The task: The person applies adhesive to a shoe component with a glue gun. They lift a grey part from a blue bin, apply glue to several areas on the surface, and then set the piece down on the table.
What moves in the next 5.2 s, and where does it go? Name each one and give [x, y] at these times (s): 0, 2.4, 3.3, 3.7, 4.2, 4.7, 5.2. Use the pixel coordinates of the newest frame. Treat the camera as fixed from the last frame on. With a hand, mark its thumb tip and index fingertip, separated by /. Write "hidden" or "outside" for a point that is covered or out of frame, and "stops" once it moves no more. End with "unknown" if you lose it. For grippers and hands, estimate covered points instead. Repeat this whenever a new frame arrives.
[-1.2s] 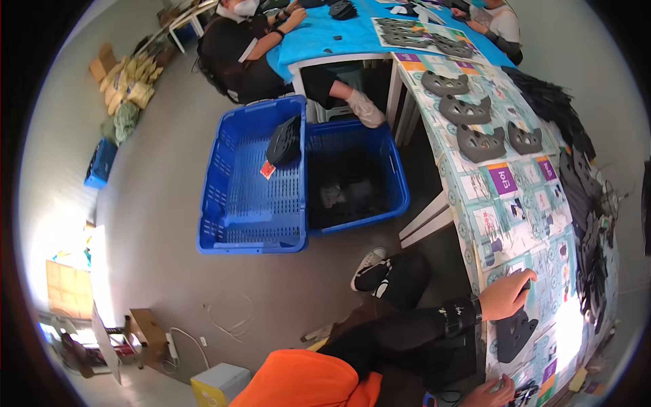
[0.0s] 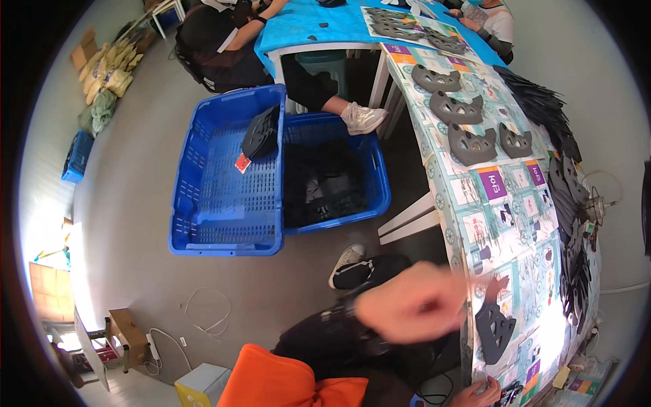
left hand: [459, 324]/[491, 286] [362, 257]/[369, 251] [445, 308]/[466, 273] [447, 315]/[460, 303] [447, 315]/[457, 306] [445, 316]/[455, 308] [449, 302]/[458, 293]

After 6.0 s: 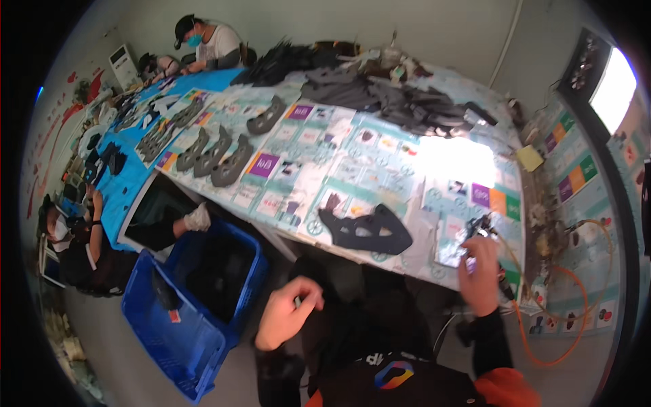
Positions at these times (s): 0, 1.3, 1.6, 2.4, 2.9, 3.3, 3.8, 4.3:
grey shoe panel with cutouts: [366, 230] [436, 213] [428, 195] [380, 202] [381, 202] [384, 207] stops
black and red glue spray gun: [481, 234] hidden hidden [485, 242] [451, 208] [416, 218] [412, 223] [411, 221]
left hand: [316, 295]/[318, 295] [388, 223]/[391, 209] [382, 208]/[379, 197] [357, 215]/[350, 202] [366, 214]/[363, 202] stops
right hand: [467, 258]/[469, 248] [468, 246]/[470, 228] [450, 219]/[438, 196] [489, 266]/[495, 237] [471, 231]/[447, 217] [429, 233]/[414, 232] [418, 239]/[412, 234] [420, 237]/[413, 233]

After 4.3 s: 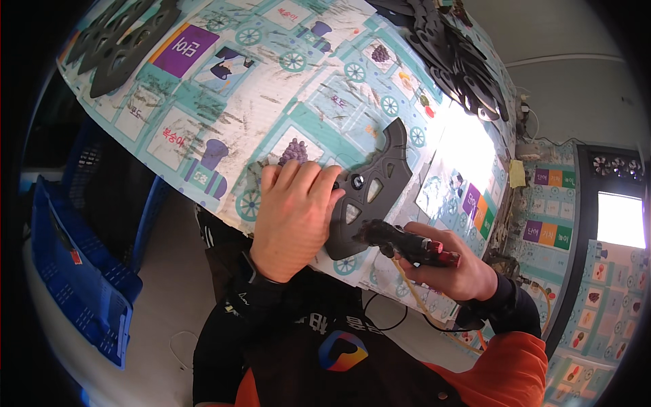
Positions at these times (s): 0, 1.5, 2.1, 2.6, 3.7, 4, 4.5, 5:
black and red glue spray gun: [409, 245] [416, 240] [428, 229] [439, 217] [453, 195] [451, 192] [446, 196] [445, 211]
right hand: [412, 273]/[400, 255] [416, 272]/[406, 248] [423, 258]/[416, 224] [434, 245]/[429, 231] [443, 225]/[438, 207] [439, 221]/[434, 203] [434, 226]/[429, 207] [438, 244]/[431, 222]

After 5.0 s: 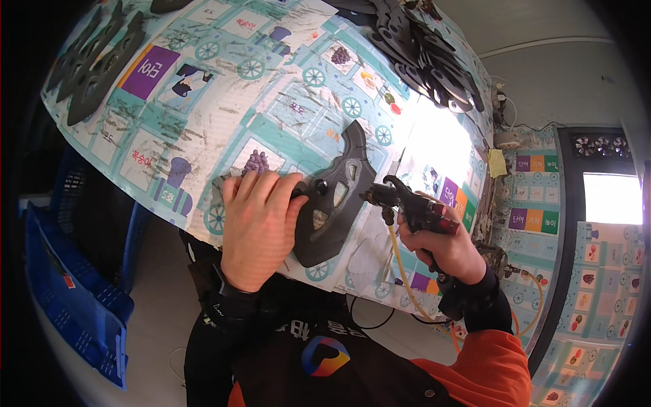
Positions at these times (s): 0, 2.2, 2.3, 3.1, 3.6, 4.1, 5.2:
grey shoe panel with cutouts: [335, 196] [336, 194] [336, 194] [341, 198] [184, 99] outside outside
black and red glue spray gun: [415, 209] [379, 228] [380, 231] [435, 217] [436, 227] stops
left hand: [299, 200]/[298, 177] [299, 198]/[298, 178] [301, 198]/[300, 178] [307, 206]/[308, 192] [133, 126]/[128, 100] unknown
right hand: [410, 243]/[402, 221] [381, 265]/[369, 224] [380, 267]/[368, 225] [433, 245]/[435, 211] [431, 249]/[445, 223] [407, 275]/[417, 269] [407, 269]/[413, 267]

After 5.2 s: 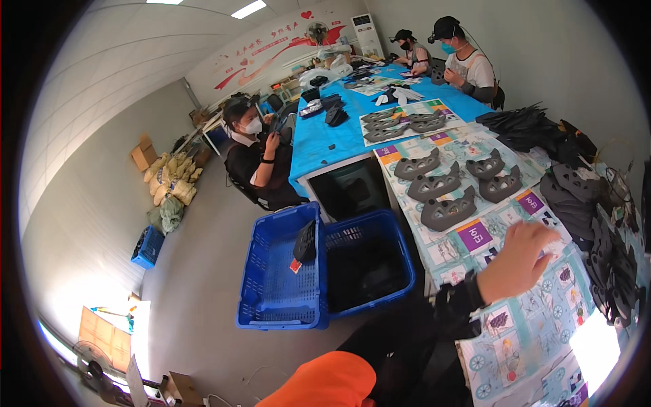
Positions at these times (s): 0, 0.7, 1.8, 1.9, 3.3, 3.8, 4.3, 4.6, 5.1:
left hand: [544, 255]/[554, 234] [502, 342]/[507, 340] [511, 341]/[512, 340] [511, 341]/[511, 340] [511, 341]/[511, 339] [510, 340]/[511, 339] [509, 343]/[511, 341] [508, 336]/[523, 313] [505, 336]/[522, 311]

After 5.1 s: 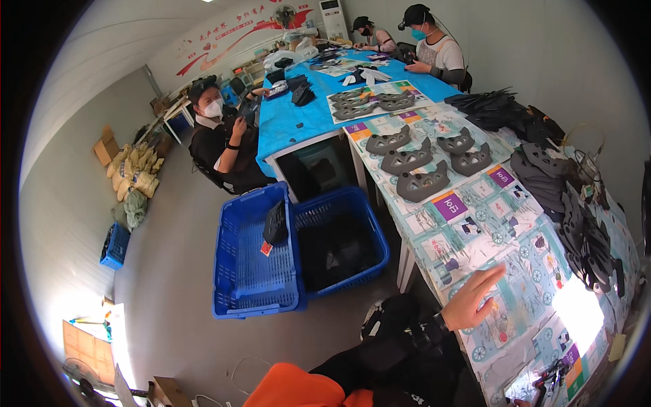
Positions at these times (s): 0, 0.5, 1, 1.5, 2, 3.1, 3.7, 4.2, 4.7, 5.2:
left hand: [490, 297]/[504, 271] [489, 304]/[492, 305] [486, 300]/[499, 291] [488, 304]/[491, 305] [485, 302]/[492, 302] [435, 274]/[499, 302] [427, 300]/[421, 336] [436, 305]/[468, 315] [442, 316]/[441, 269] [309, 267]/[342, 249]
right hand: [519, 397]/[518, 401] [520, 397]/[517, 399] [520, 397]/[518, 400] [521, 397]/[518, 401] [520, 397]/[517, 401] outside/[515, 399] [533, 364]/[500, 380] [547, 367]/[516, 333] [470, 341]/[485, 322] [504, 358]/[484, 329]

